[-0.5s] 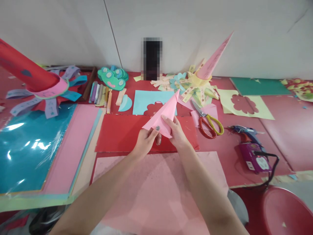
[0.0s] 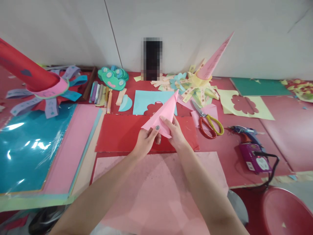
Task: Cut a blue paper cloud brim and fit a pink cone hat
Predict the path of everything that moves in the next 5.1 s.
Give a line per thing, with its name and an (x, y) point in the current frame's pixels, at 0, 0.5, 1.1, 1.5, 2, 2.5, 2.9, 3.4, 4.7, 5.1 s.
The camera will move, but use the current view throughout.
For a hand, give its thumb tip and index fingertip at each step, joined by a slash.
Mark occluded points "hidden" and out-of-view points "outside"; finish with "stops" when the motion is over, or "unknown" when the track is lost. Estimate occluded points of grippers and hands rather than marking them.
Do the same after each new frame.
left hand: (162, 124)/(159, 141) (158, 123)/(156, 142) (154, 121)/(155, 139) (161, 125)/(157, 141) (168, 133)/(161, 144) (160, 126)/(156, 139) (159, 126)/(161, 136) (161, 125)/(158, 135) (162, 126)/(159, 137) (162, 128)/(161, 138)
right hand: (161, 116)/(161, 109) (161, 116)/(161, 109) (163, 116)/(164, 108) (164, 114)/(164, 108) (170, 112)/(173, 101) (168, 112)/(171, 102) (171, 111)/(170, 102) (168, 113)/(169, 102) (167, 114)/(166, 106) (170, 112)/(171, 108)

